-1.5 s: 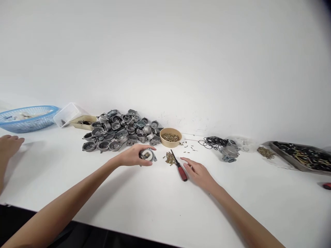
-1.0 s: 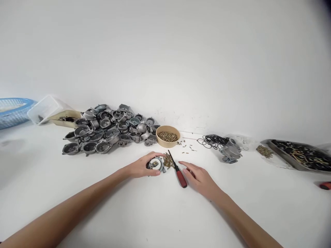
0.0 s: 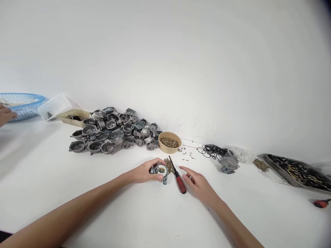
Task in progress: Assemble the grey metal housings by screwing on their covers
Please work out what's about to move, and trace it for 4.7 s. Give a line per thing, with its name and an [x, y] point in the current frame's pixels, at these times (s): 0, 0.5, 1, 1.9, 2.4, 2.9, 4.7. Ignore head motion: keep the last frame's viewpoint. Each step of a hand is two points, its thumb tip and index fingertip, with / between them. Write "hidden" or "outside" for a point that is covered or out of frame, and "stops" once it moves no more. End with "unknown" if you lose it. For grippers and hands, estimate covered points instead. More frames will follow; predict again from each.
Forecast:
grey metal housing with white float: [160, 172] [159, 175] [159, 175] [159, 175] [159, 175] [159, 171] [159, 180]
grey metal cover: [152, 145] [152, 146] [151, 144] [160, 170] [160, 168] [160, 165] [162, 170]
left hand: [163, 174]/[165, 165] [149, 152]/[151, 147] [148, 149]/[149, 143] [162, 165]/[159, 166] [164, 161]/[160, 165] [166, 153]/[159, 159] [169, 162]/[159, 165]
right hand: [184, 174]/[179, 168] [184, 175]/[180, 168] [188, 174]/[182, 169] [168, 159]/[163, 157] [169, 161]/[164, 161] [168, 158]/[166, 161] unknown

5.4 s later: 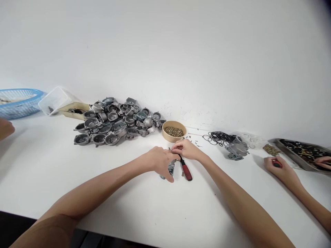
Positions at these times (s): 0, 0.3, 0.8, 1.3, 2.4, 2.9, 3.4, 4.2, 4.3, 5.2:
grey metal housing with white float: [170, 170] [171, 173] [168, 169] [163, 168] [161, 169] [166, 170] [168, 169] [167, 170] [168, 168] [169, 172]
grey metal cover: [171, 165] [172, 169] [166, 172] [164, 165] [164, 167] [168, 167] [169, 167] [168, 171] stops
red and black screwdriver: [185, 169] [185, 169] [185, 169] [185, 169] [185, 169] [185, 169] [185, 169] [185, 169] [184, 165] [215, 134]
left hand: [173, 182]/[180, 160] [169, 180]/[182, 166] [168, 183]/[179, 163] [169, 180]/[173, 158] [165, 180]/[171, 159] [170, 176]/[171, 159] [167, 175]/[171, 159] [170, 181]/[176, 163] [168, 179]/[177, 165] [169, 182]/[175, 159]
right hand: [173, 150]/[172, 153] [179, 145]/[177, 148] [186, 164]/[183, 166] [179, 165]/[177, 165] [184, 164]/[178, 160] [173, 179]/[163, 182] [168, 179]/[162, 185] [182, 160]/[184, 154] [181, 163]/[185, 157] [213, 123]/[217, 118]

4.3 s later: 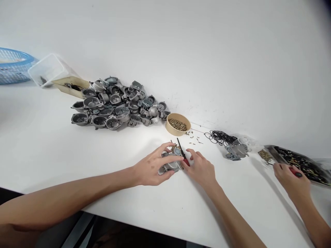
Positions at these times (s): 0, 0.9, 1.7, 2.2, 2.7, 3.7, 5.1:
red and black screwdriver: [185, 158] [245, 135] [206, 142] [207, 142] [209, 143] [213, 146] [212, 146]
right hand: [183, 157]/[187, 151] [243, 121]/[251, 117] [207, 136]/[202, 140] [210, 137]/[200, 142] [209, 150]/[199, 133] [218, 151]/[200, 139] [210, 151]/[196, 132]

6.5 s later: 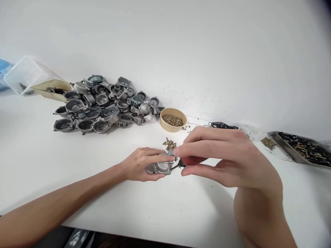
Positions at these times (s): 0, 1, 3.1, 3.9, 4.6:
red and black screwdriver: [188, 161] [188, 152] [177, 154] [175, 156] [173, 143]
left hand: [164, 174]/[173, 159] [164, 186]/[169, 154] [168, 180]/[170, 156] stops
right hand: [189, 165]/[175, 158] [181, 167]/[182, 138] [170, 159]/[156, 139] [171, 168]/[156, 141] [171, 157]/[163, 125]

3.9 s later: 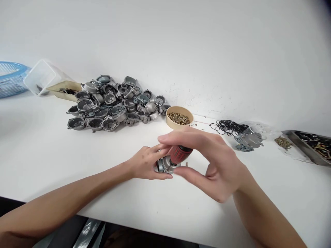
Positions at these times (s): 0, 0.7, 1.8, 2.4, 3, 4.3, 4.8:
red and black screwdriver: [177, 155] [176, 143] [179, 156] [181, 156] [185, 153] [180, 153] [182, 153]
left hand: [172, 177]/[174, 154] [171, 177]/[174, 154] [171, 176]/[174, 154] [171, 175]/[169, 160] [170, 177]/[176, 154] stops
right hand: [174, 167]/[159, 141] [174, 156]/[167, 126] [177, 166]/[159, 147] [174, 168]/[157, 150] [176, 166]/[164, 141] [176, 158]/[163, 140] [181, 159]/[167, 146]

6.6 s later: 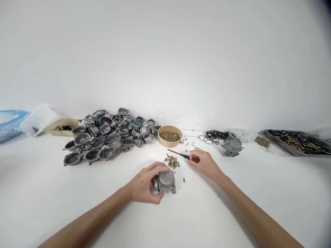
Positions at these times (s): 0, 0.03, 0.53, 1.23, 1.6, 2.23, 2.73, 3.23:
grey metal housing with white float: [163, 184] [164, 185] [168, 181] [246, 133] [259, 148] [248, 146] stops
grey metal cover: [167, 180] [167, 182] [169, 183] [250, 129] [261, 146] [249, 144] stops
left hand: [160, 194]/[170, 172] [159, 197]/[172, 175] [160, 190]/[174, 178] [161, 178]/[168, 169] [160, 181]/[167, 182] [160, 182]/[167, 184] [159, 179]/[164, 179] [159, 177]/[168, 168]
right hand: [187, 160]/[191, 162] [187, 161]/[190, 163] [173, 204]/[163, 172] [237, 141]/[256, 127] [253, 149]/[263, 142] [243, 152]/[249, 141] [201, 156]/[199, 154] [193, 167]/[192, 167]

